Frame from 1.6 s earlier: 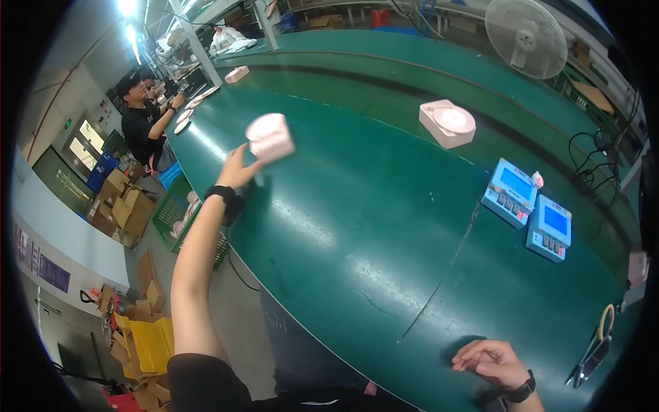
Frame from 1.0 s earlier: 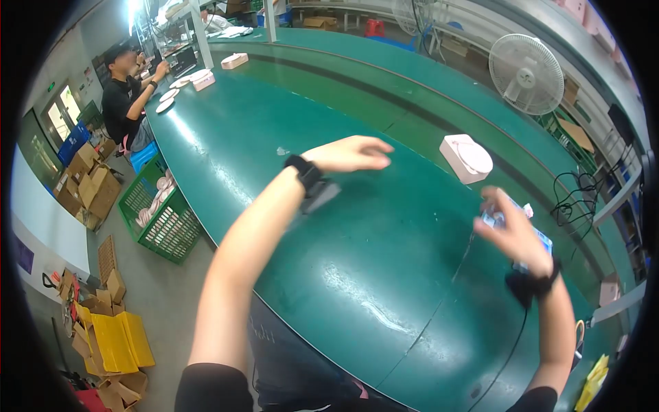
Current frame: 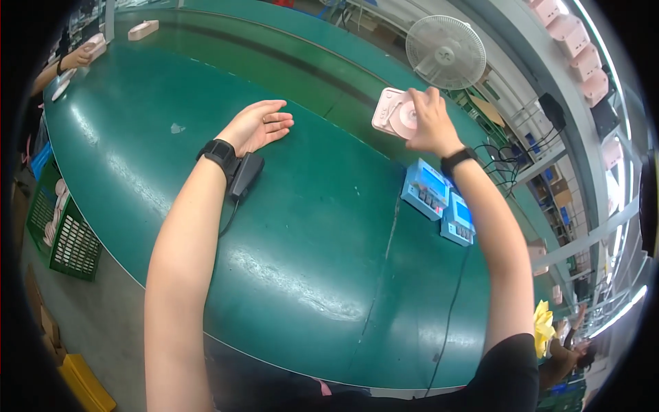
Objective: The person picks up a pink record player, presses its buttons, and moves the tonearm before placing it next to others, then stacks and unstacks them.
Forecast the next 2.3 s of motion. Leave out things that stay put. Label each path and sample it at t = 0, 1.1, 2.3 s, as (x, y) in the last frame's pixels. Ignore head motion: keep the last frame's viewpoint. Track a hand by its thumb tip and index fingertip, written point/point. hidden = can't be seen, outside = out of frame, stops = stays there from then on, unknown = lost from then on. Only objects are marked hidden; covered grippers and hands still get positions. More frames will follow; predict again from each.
pink record player: (397, 113) (394, 307) (383, 305)
right hand: (414, 145)/(417, 94) (408, 325)/(403, 277) (402, 323)/(404, 274)

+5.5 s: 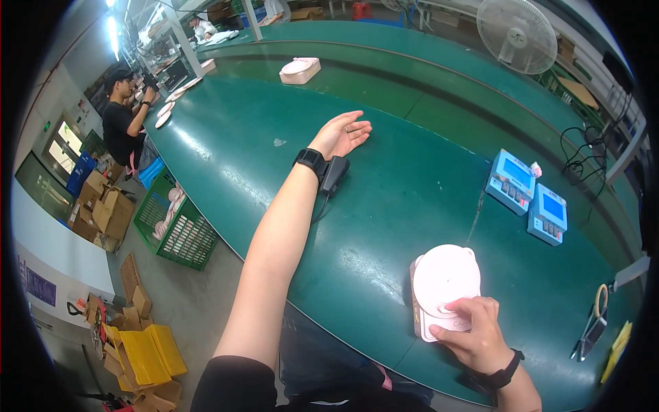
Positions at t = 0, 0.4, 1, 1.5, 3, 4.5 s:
pink record player: (446, 291) (446, 291) (448, 290) (478, 314) (605, 235) hidden
pink record player: (300, 70) (300, 70) (300, 70) (300, 70) (300, 70) (458, 290)
left hand: (353, 113)/(362, 113) (354, 113)/(362, 112) (357, 114)/(365, 111) (360, 112)/(369, 111) (354, 113)/(362, 112) (437, 267)/(469, 217)
right hand: (443, 339)/(435, 333) (445, 337)/(433, 332) (447, 337)/(437, 332) (481, 361)/(493, 339) (609, 255)/(610, 249) (606, 231)/(606, 205)

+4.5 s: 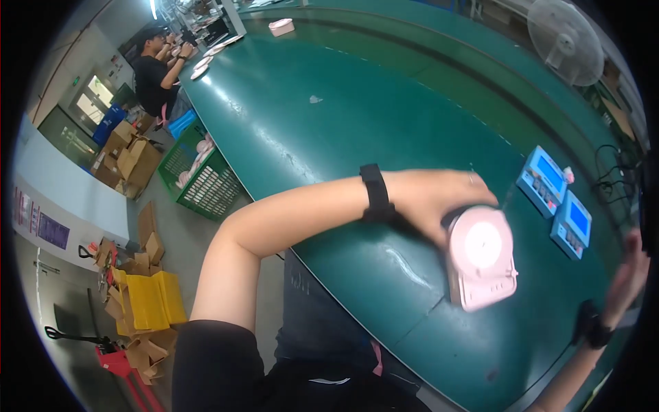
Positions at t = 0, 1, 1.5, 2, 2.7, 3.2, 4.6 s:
pink record player: (481, 257) (490, 193) (545, 199) hidden (495, 272) (505, 266) (528, 275)
left hand: (451, 246)/(491, 201) (390, 88)/(412, 100) (405, 97)/(418, 104) (413, 104)/(420, 104) (398, 104)/(410, 103) (392, 103)/(407, 102) (512, 195)/(553, 155)
right hand: (621, 248)/(624, 222) (471, 208)/(527, 182) (564, 260)/(623, 210) unknown

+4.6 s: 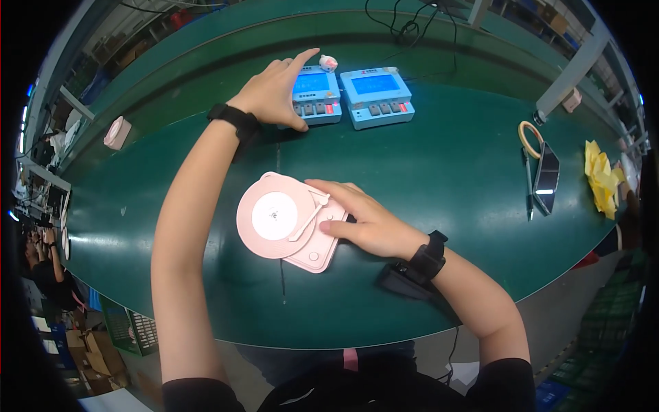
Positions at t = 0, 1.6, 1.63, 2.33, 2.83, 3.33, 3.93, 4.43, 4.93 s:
pink record player: (291, 221) (282, 222) (282, 222) (264, 227) (270, 227) (288, 224) (286, 223) (272, 228) (277, 217)
pink record player: (117, 133) (117, 133) (117, 133) (117, 133) (117, 133) (117, 133) (117, 133) (117, 133) (222, 95)
left hand: (300, 130)/(314, 57) (167, 141)/(177, 133) (167, 142)/(177, 133) (169, 142)/(178, 132) (171, 141)/(182, 132) (180, 135)/(188, 128) (179, 138)/(186, 129) (196, 133)/(193, 123) (208, 95)/(232, 66)
right hand: (322, 231)/(309, 182) (333, 230)/(321, 177) (332, 230)/(320, 178) (340, 245)/(324, 233) (339, 273)/(330, 257) (348, 275)/(343, 250) (346, 268)/(341, 247) (337, 270)/(329, 252) (326, 275)/(319, 263)

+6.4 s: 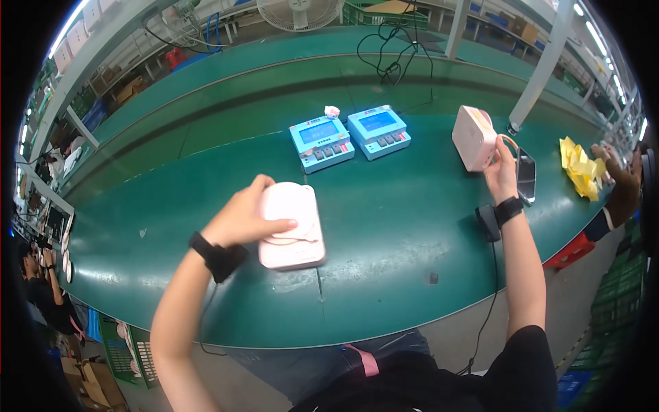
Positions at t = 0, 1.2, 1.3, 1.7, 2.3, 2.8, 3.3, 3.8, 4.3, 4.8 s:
pink record player: (475, 138) (439, 103) stops
pink record player: (290, 226) (298, 216) (295, 226) (287, 232) (286, 214) (282, 217) (280, 223) (278, 228) stops
left hand: (292, 223)/(277, 191) (285, 200)/(293, 200) (283, 196)/(292, 200) (267, 182)/(286, 194) (255, 180)/(273, 179) (256, 180)/(272, 176) (269, 184)/(278, 177) stops
right hand: (499, 138)/(494, 135) (423, 164)/(408, 134) (383, 258)/(366, 184) (354, 246)/(338, 180) (343, 233)/(338, 183) (344, 233)/(337, 182) unknown

